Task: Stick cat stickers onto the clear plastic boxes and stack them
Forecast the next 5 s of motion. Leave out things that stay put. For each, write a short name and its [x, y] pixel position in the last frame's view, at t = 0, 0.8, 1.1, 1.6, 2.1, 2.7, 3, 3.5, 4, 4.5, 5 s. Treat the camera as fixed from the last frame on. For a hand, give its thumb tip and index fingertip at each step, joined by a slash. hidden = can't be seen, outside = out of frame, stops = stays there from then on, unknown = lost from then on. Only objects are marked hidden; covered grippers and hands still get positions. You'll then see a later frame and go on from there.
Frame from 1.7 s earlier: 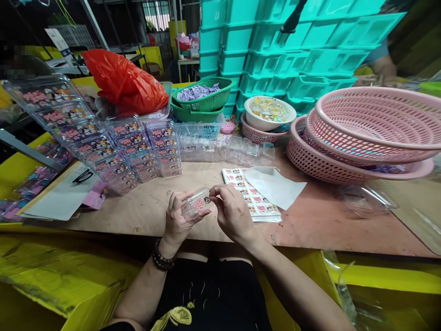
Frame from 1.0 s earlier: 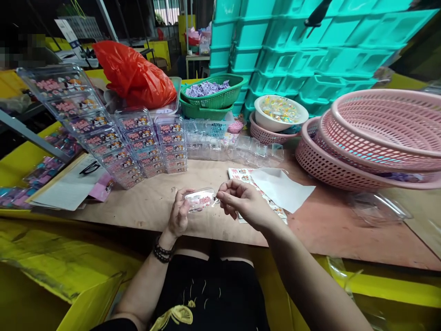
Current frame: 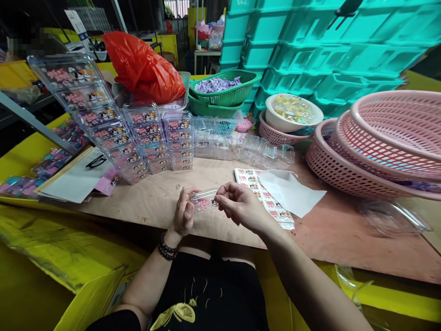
cat sticker: [207, 203] [207, 203] [211, 202] [206, 198] [210, 202] [210, 202] [209, 203] [211, 202] [213, 202] [216, 202] [217, 201]
left hand: [189, 203]/[198, 192] [197, 201]/[199, 192] [197, 201]/[199, 191] [193, 199]/[194, 189] [203, 207]/[198, 193] [204, 209]/[200, 196] [206, 208]/[202, 195] [209, 208]/[204, 195] stops
right hand: [212, 196]/[218, 196] [211, 196]/[217, 197] [222, 190]/[228, 184] [224, 187]/[228, 189] [222, 193]/[218, 203] [216, 197]/[218, 203] [216, 195]/[219, 201] [216, 196]/[225, 195] [219, 197]/[223, 198] [225, 195]/[229, 197] [225, 190]/[229, 194]

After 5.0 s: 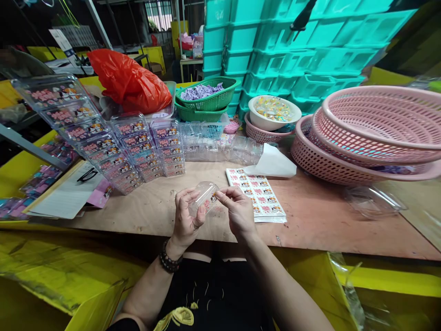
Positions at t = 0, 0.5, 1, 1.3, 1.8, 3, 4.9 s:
clear plastic box: [203, 198] [205, 198] [198, 149] [171, 94] [171, 102] [166, 120] [164, 119]
cat sticker: [208, 202] [193, 160] [178, 117] [168, 89] hidden hidden [165, 124]
left hand: [202, 207]/[197, 193] [196, 208]/[196, 196] [170, 194]/[164, 172] [177, 142]/[161, 126] [184, 132]/[165, 130] [183, 133]/[160, 132] unknown
right hand: [215, 190]/[219, 194] [204, 203]/[205, 186] [204, 155]/[202, 142] [179, 94]/[181, 104] [178, 101]/[178, 104] [168, 121]/[170, 110] [192, 124]/[200, 131]

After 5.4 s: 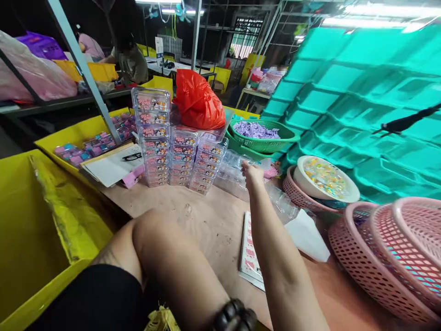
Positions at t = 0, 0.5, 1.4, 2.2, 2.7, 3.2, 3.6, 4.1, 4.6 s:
clear plastic box: hidden hidden [219, 211] [202, 205] [208, 203] [202, 200] [198, 204] [202, 200] [213, 215]
clear plastic box: hidden hidden [217, 208] [199, 202] [205, 199] [200, 199] [194, 206] [200, 204] [210, 207]
clear plastic box: hidden hidden [214, 205] [196, 200] [202, 196] [198, 198] [192, 206] [198, 208] [209, 203]
right hand: [240, 160]/[240, 166] [253, 167]/[255, 175] [233, 220]/[231, 228] [228, 224]/[227, 230] [224, 223]/[224, 232] [239, 224]/[238, 233] [220, 222]/[228, 229] [213, 217]/[227, 193] [225, 223]/[218, 210]

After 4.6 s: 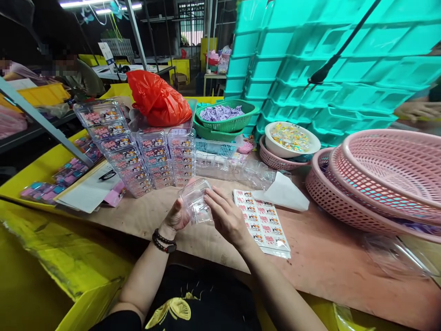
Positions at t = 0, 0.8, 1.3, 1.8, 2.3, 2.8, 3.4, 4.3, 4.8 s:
clear plastic box: [198, 204] [218, 243] [232, 255] [235, 208] [224, 206] [191, 214] [191, 210] stops
clear plastic box: [194, 198] [190, 195] [200, 205] [197, 218] [172, 197] [159, 194] [176, 195] [193, 205] [200, 223]
clear plastic box: [192, 195] [187, 193] [174, 186] [185, 201] [170, 194] [156, 192] [174, 192] [190, 201] [198, 219]
left hand: [178, 196]/[196, 180] [180, 195]/[183, 178] [160, 188]/[175, 173] [165, 199]/[199, 188] [148, 193]/[176, 184] [134, 193]/[161, 185] [159, 189]/[179, 184] [176, 199]/[193, 189] [193, 224]/[200, 216]
right hand: [212, 208]/[200, 198] [214, 216]/[209, 215] [219, 212]/[212, 213] [214, 203]/[209, 207] [220, 202]/[215, 205] [202, 205]/[199, 205] [179, 216]/[195, 184] [185, 221]/[203, 189] [189, 252]/[220, 209]

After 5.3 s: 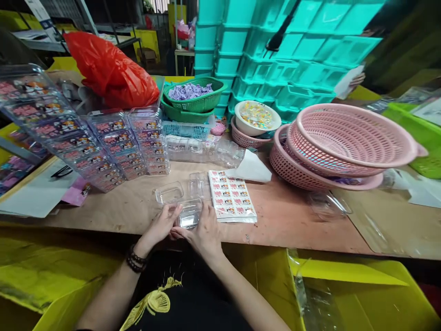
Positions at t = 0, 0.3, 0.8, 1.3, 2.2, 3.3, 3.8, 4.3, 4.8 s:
sheet of cat stickers: [232, 195] [232, 195] [249, 203] [241, 289] [197, 308] [187, 285] [198, 257] [194, 248] [194, 248]
cat sticker: hidden hidden hidden hidden hidden [209, 272] [220, 241] [183, 221] [182, 215]
left hand: [181, 204]/[177, 207] [178, 205]/[173, 213] [216, 237]/[217, 237] [228, 259]/[220, 241] [204, 279]/[206, 284] [209, 259]/[203, 260] [211, 240]/[213, 238] [182, 227]/[175, 217] [183, 225]/[174, 216]
right hand: [172, 227]/[201, 200] [232, 198]/[241, 196] [260, 199]/[261, 205] [269, 275]/[269, 266] [214, 297]/[216, 293] [214, 272]/[208, 276] [229, 243]/[232, 240] [189, 211]/[197, 213] [189, 210]/[197, 212]

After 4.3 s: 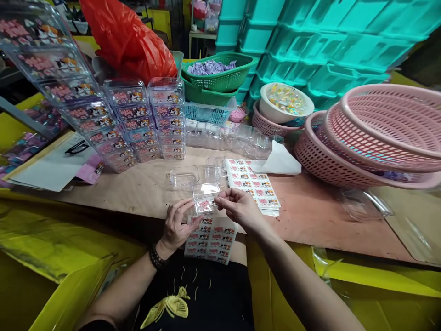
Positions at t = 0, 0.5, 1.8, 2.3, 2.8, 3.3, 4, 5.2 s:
clear plastic box: [204, 204] [204, 204] [208, 202] [201, 219] [154, 179] [155, 171] stops
sheet of cat stickers: [211, 239] [211, 239] [211, 239] [209, 240] [216, 242] [219, 243] [231, 246] [216, 248]
cat sticker: [207, 206] [205, 199] [211, 202] [199, 218] [154, 174] [153, 164] hidden hidden
left hand: [201, 214]/[194, 203] [201, 213]/[193, 202] [199, 213]/[201, 206] [181, 215]/[184, 212] [156, 195]/[142, 180] [220, 233]/[215, 232] [224, 242]/[225, 238] [220, 230]/[220, 238]
right hand: [212, 196]/[219, 200] [211, 195]/[217, 199] [214, 196]/[225, 204] [225, 230]/[229, 233] [228, 229]/[228, 230] [229, 229]/[230, 236] [234, 241]/[235, 235] [226, 233]/[224, 234]

